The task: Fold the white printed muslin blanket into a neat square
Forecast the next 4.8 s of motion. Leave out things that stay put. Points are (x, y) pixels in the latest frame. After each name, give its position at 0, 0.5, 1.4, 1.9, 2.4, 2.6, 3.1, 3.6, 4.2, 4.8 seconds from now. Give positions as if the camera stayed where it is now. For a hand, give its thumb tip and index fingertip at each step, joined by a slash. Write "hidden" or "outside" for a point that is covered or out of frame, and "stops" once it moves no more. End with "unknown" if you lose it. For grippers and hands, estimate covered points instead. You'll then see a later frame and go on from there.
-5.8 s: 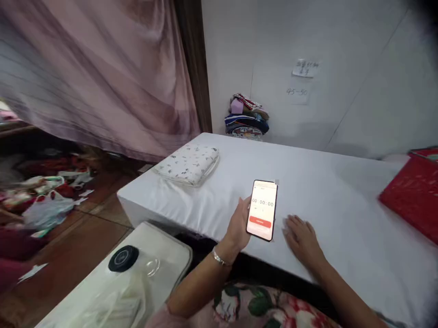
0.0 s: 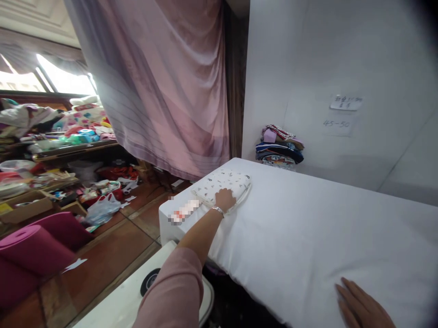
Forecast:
white printed muslin blanket: (224, 187) (258, 194) (322, 253) (340, 262) (330, 259) (331, 259) (363, 204) (323, 250) (325, 249) (341, 263)
left hand: (236, 200)/(233, 195) (270, 195)/(268, 191) (290, 239)/(281, 230) (330, 254)/(327, 248) (307, 244)/(292, 230) (310, 247)/(293, 227) (272, 184)/(264, 175) (253, 229)/(249, 224) (264, 243)/(268, 241) (270, 208)/(266, 216)
right hand: (342, 310)/(332, 288) (342, 299)/(335, 284) (392, 308)/(392, 290) (342, 273)/(346, 249) (342, 270)/(334, 264) (343, 267)/(333, 262) outside unknown

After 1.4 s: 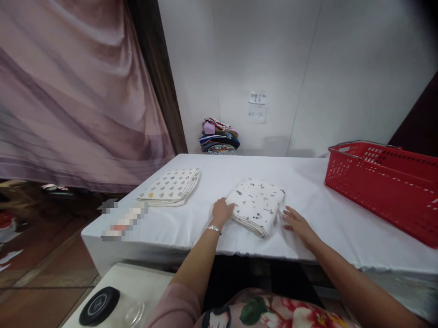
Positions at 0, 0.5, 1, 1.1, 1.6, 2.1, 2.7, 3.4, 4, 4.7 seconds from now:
white printed muslin blanket: (255, 205) (261, 204) (257, 205) (258, 205) (264, 163) (255, 203) (254, 201) (258, 202) (256, 193) (253, 190)
left hand: (233, 204)/(227, 202) (253, 200)/(253, 198) (241, 200)/(233, 197) (243, 202)/(233, 195) (209, 166)/(202, 161) (204, 209)/(200, 207) (214, 215)/(218, 212) (210, 185)/(209, 192) (234, 170)/(233, 167) (223, 216)/(226, 216)
right hand: (283, 213)/(284, 206) (259, 207)/(262, 194) (260, 205)/(257, 205) (260, 204)/(257, 204) (306, 155)/(308, 154) unknown

